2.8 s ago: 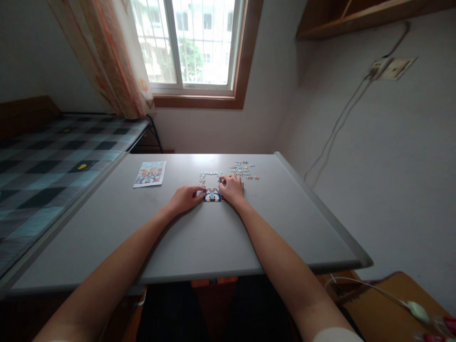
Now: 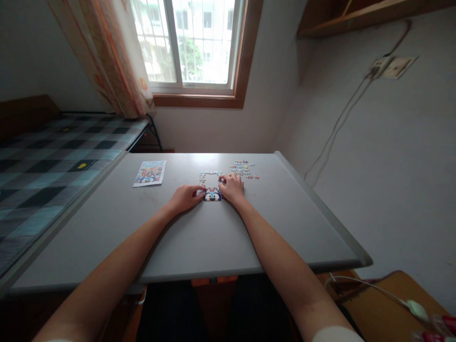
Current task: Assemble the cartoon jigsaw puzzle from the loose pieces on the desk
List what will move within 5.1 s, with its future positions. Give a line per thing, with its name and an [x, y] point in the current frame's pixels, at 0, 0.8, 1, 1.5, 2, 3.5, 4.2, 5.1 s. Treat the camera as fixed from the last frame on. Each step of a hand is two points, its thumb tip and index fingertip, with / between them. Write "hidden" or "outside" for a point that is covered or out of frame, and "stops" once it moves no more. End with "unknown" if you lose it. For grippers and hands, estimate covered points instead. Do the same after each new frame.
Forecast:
right hand: [221, 183]/[219, 179] [221, 183]/[219, 179] [221, 183]/[219, 179] [222, 182]/[220, 177] [247, 171]/[243, 166] [259, 172]/[256, 168] [257, 172]/[254, 169] [259, 174]/[253, 172]

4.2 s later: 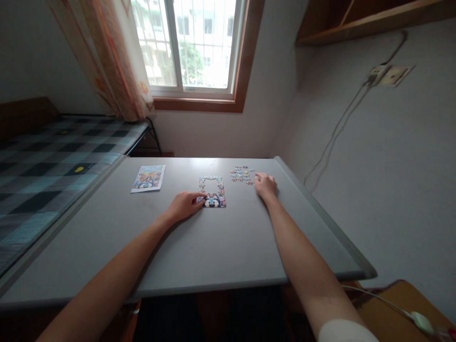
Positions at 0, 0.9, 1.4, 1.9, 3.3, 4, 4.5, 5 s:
right hand: [257, 178]/[254, 175] [259, 180]/[253, 177] [259, 180]/[253, 177] [259, 180]/[253, 177] [259, 181]/[252, 177] [261, 179]/[254, 172] [250, 171]/[244, 168] [249, 168]/[245, 167]

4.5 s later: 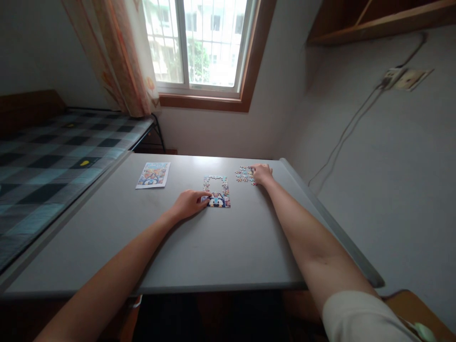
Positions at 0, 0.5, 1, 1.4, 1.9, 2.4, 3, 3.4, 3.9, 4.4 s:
small dark multicolored jigsaw piece: [251, 167] [251, 167] [251, 168] [251, 167] [238, 168] [228, 182] [223, 185] [221, 186] stops
right hand: [255, 172]/[249, 168] [254, 169]/[250, 168] [253, 170]/[251, 170] [254, 169]/[252, 167] [239, 168]/[238, 165] [229, 181]/[229, 182] [224, 184]/[223, 185] [223, 185]/[220, 186] stops

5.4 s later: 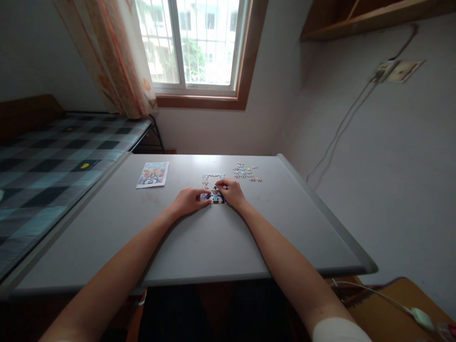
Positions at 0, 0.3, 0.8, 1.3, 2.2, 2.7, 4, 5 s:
right hand: [218, 186]/[215, 187] [218, 186]/[214, 186] [217, 187]/[213, 188] [219, 187]/[213, 187] [223, 186]/[215, 189] [222, 187]/[214, 190] [221, 187]/[213, 188] [229, 183]/[222, 182]

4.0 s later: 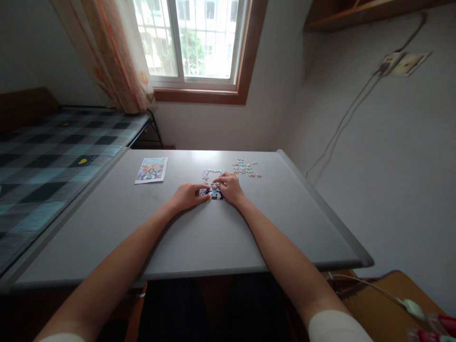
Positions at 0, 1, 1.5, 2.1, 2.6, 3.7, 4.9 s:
right hand: [220, 183]/[212, 183] [228, 179]/[221, 178] [228, 179]/[221, 178] [228, 179]/[221, 179] [237, 176]/[229, 173] [229, 179]/[224, 176] [228, 180]/[222, 179]

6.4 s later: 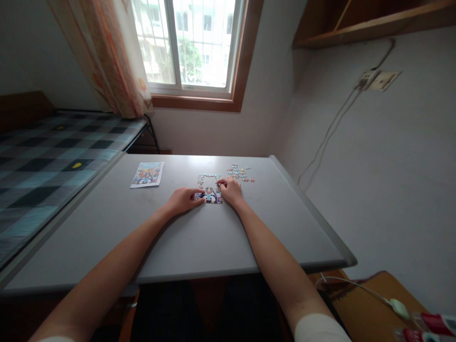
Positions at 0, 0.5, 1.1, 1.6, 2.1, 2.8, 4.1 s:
small reddish patterned jigsaw piece: hidden hidden hidden hidden hidden [238, 179] [222, 183]
right hand: [222, 184]/[217, 184] [222, 184]/[217, 185] [224, 183]/[218, 181] [236, 183]/[232, 176] [239, 182]/[232, 176] [238, 182]/[235, 178] [222, 182]/[220, 182]

